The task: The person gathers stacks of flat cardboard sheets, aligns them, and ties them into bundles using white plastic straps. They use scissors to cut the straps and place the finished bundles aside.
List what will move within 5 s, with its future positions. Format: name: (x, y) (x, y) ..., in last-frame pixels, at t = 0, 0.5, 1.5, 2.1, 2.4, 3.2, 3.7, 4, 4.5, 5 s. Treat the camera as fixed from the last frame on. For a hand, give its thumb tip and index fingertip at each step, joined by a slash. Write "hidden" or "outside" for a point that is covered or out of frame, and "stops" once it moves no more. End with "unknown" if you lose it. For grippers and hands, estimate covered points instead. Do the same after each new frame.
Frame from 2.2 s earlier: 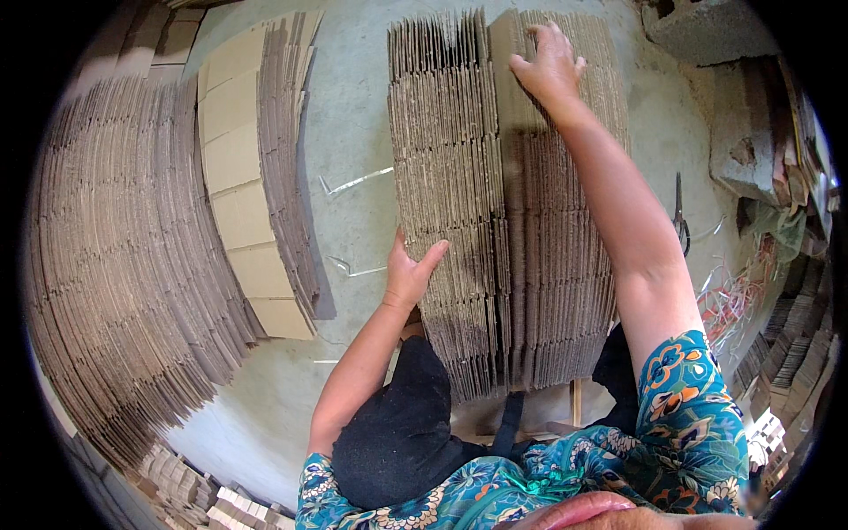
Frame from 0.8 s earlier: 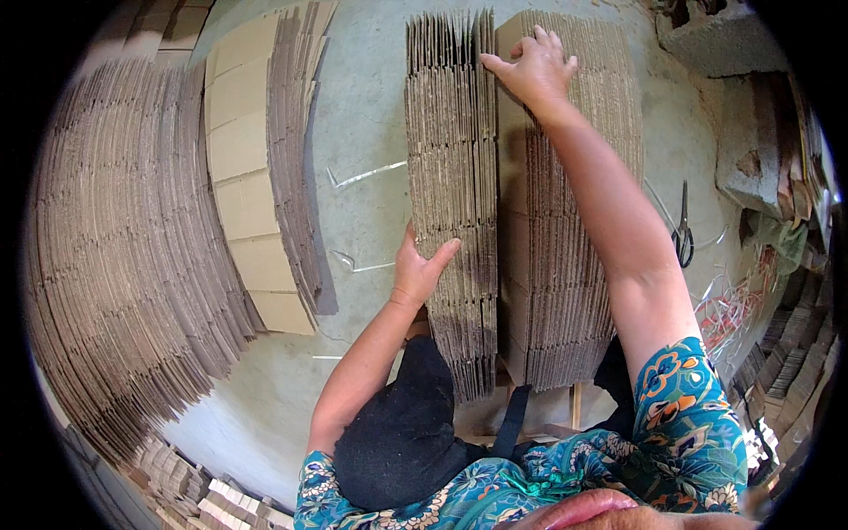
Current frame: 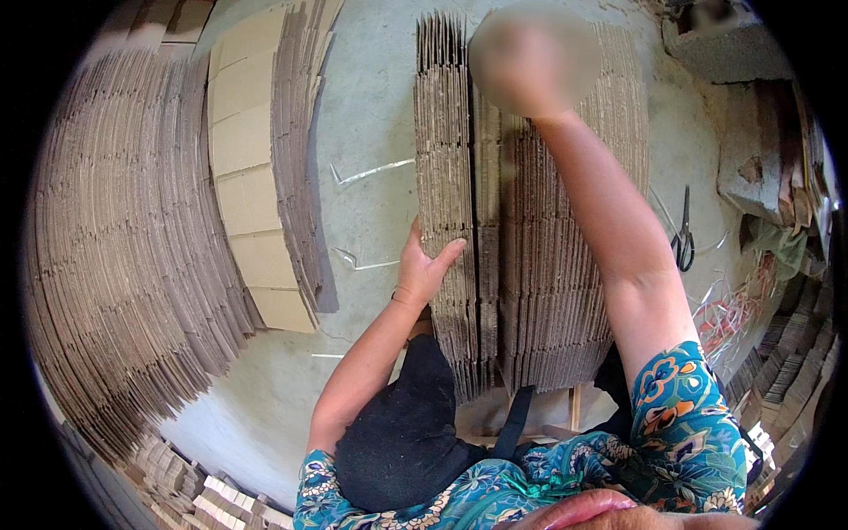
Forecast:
thin bunch of cardboard sheets: hidden hidden (428, 203) (433, 204) (432, 201) (432, 203) (240, 211) (251, 173) (260, 174) (260, 174)
left hand: (461, 243)/(432, 214) (463, 241)/(432, 211) (464, 241)/(433, 210) (469, 241)/(434, 207) (464, 239)/(433, 210) (456, 235)/(432, 211) (253, 222)/(251, 215) (268, 169)/(236, 150) (474, 244)/(431, 216) (470, 233)/(450, 211)
right hand: (486, 54)/(498, 47) (459, 60)/(490, 53) (469, 54)/(482, 43) (469, 54)/(473, 48) (474, 59)/(476, 52) (469, 60)/(473, 48) (469, 77)/(477, 54) (460, 77)/(471, 46) (627, 209)/(633, 201) (575, 235)/(571, 201)

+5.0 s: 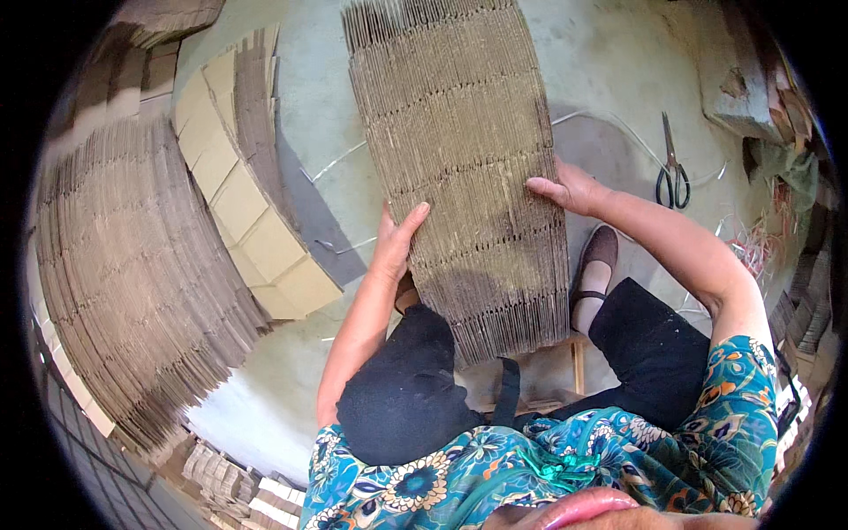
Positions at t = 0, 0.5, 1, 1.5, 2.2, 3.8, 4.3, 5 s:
white plastic strap: (338, 159) (338, 159) (547, 131) (518, 162) (416, 177) (490, 136) (417, 147) (415, 148)
left hand: (420, 205)/(408, 188) (536, 248)/(547, 181) (549, 254)/(556, 218) (522, 230)/(531, 205) (360, 156)/(356, 147) (377, 162)/(385, 153) (369, 159)/(383, 152) (366, 159)/(379, 160)
right hand: (524, 185)/(526, 153) (546, 148)/(537, 165) (570, 130)/(570, 126) (523, 150)/(497, 142) (383, 157)/(379, 155) (350, 162)/(354, 154) (401, 152)/(404, 143) (394, 152)/(413, 144)

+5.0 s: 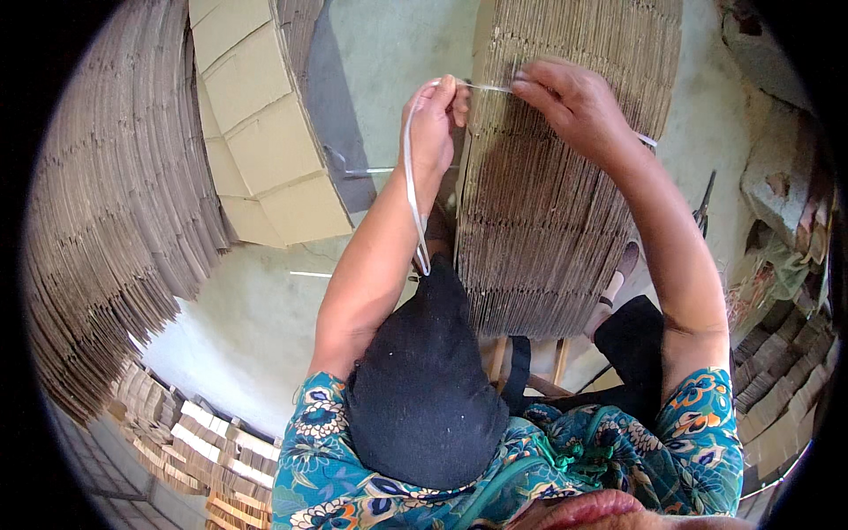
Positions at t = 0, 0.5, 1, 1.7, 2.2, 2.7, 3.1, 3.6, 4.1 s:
white plastic strap: (493, 87) (504, 100) (512, 102) (484, 97) (495, 111) (498, 97) (496, 95) (517, 101) (582, 111)
left hand: (449, 76)/(462, 84) (487, 86)/(485, 86) (478, 84)/(484, 89) (474, 92)/(480, 85) (489, 103)/(489, 97) (484, 93)/(486, 92) (477, 95)/(473, 92) (474, 98)/(473, 95) (428, 174)/(426, 163)
right hand: (515, 89)/(533, 90) (509, 88)/(522, 92) (503, 46)/(502, 34) (490, 99)/(492, 92) (507, 102)/(505, 91) (501, 88)/(503, 84) (508, 94)/(513, 90) (547, 108)/(549, 102) (621, 197)/(630, 182)

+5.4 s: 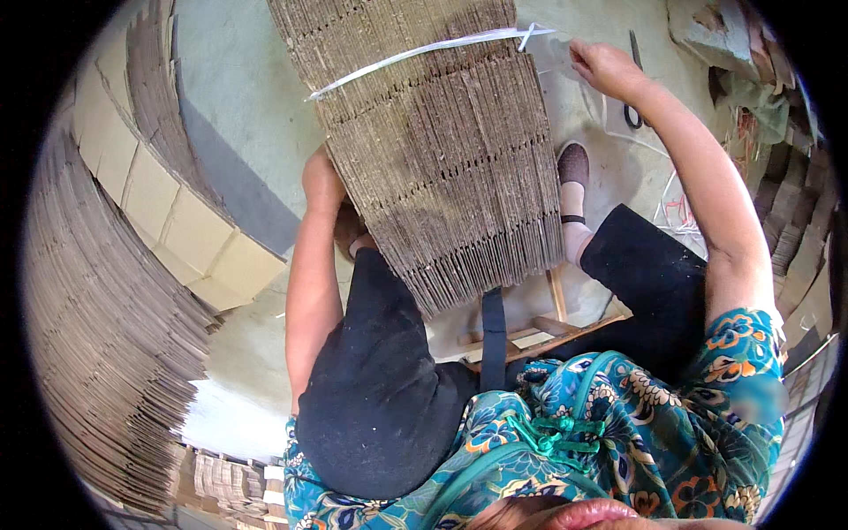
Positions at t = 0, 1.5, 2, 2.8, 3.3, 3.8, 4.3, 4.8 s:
white plastic strap: (583, 86) (322, 178) (338, 161) (365, 155) (357, 157) (345, 161) (375, 154) (389, 149)
left hand: (345, 152)/(340, 146) (335, 170)/(351, 157) (337, 167)/(356, 156) (347, 172)/(337, 169) (338, 176)/(332, 178) (316, 167)/(332, 173) (358, 171)/(359, 167) (359, 159)/(360, 165)
right hand: (574, 63)/(577, 56) (312, 178)/(315, 164) (329, 168)/(330, 153) (360, 156)/(357, 155) (362, 156)/(365, 146) (344, 175)/(355, 168) (368, 171)/(377, 157) (373, 118)/(367, 118)

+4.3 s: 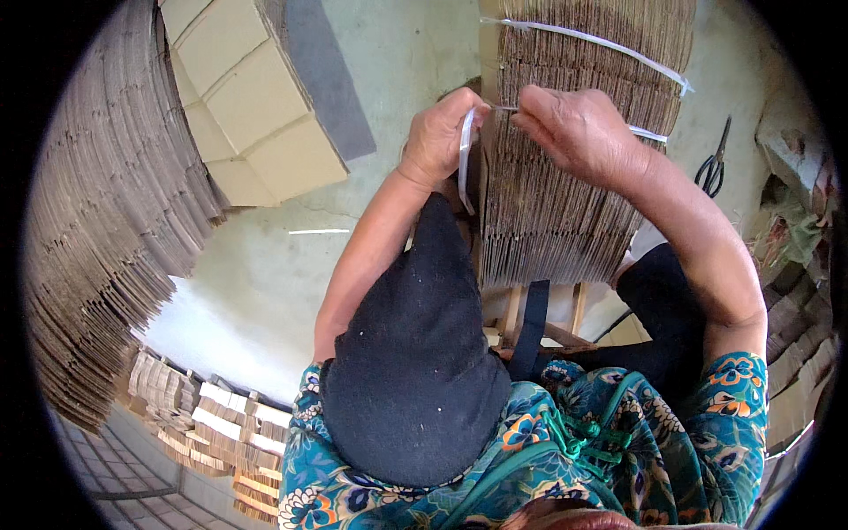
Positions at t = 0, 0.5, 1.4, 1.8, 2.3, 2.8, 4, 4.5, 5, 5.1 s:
white plastic strap: (591, 37) (591, 37) (591, 37) (591, 37) (591, 37) (591, 37) (615, 53) (592, 39) (549, 29) (543, 28)
white plastic strap: (501, 107) (526, 107) (478, 116) (499, 124) (490, 113) (494, 110) (554, 121) (548, 115) stops
black-handled scissors: (717, 160) (717, 160) (717, 160) (717, 160) (717, 160) (717, 160) (710, 159) (707, 157) (681, 60) (652, 52)
left hand: (483, 114)/(483, 111) (489, 104)/(485, 109) (482, 111)/(474, 103) (484, 120)/(489, 107) (485, 105)/(486, 97) (482, 101)/(486, 100) (556, 87)/(579, 41) (459, 21)/(463, 22) (354, 1)/(374, 12) outside/(383, 7)
right hand: (520, 119)/(535, 112) (547, 75)/(531, 71) (494, 119)/(492, 111) (508, 122)/(499, 115) (504, 105)/(499, 97) (503, 102)/(504, 100) (693, 159)/(706, 173) (699, 150)/(705, 156) (660, 106)/(675, 31) (633, 102)/(640, 20)

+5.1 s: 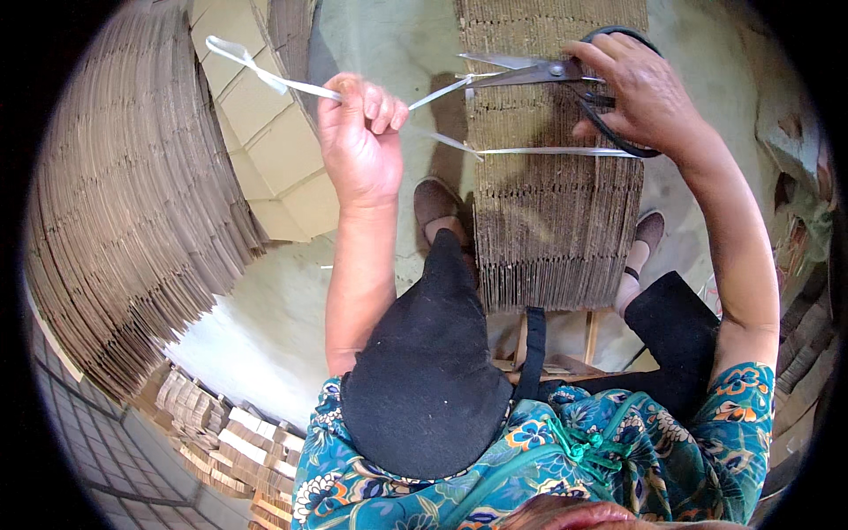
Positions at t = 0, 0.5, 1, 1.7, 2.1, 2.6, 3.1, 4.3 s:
large stack of flat cardboard sheets: (556, 113) (556, 113) (556, 113) (556, 113) (556, 113) (556, 113) (492, 99) (795, 263)
white plastic strap: (497, 76) (487, 75) (547, 73) (547, 73) (547, 73) (547, 73) (547, 73) (827, 219)
white plastic strap: (519, 151) (510, 152) (510, 151) (557, 148) (557, 148) (557, 148) (557, 148) (776, 281)
black-handled scissors: (567, 72) (553, 80) (553, 97) (630, 129) (679, 178) (663, 168) stops
left hand: (340, 83)/(355, 88) (337, 88)/(353, 95) (340, 91)/(357, 96) (319, 70)/(342, 64) (690, 6)/(691, 25) (749, 116)/(739, 104) (410, 45)/(382, 61) unknown
right hand: (589, 123)/(575, 44) (578, 122)/(560, 53) (576, 152)/(559, 76) (636, 177)/(645, 116) (684, 201)/(697, 179) (758, 103)/(746, 102) (625, 80)/(617, 92) (798, 276)/(777, 219)

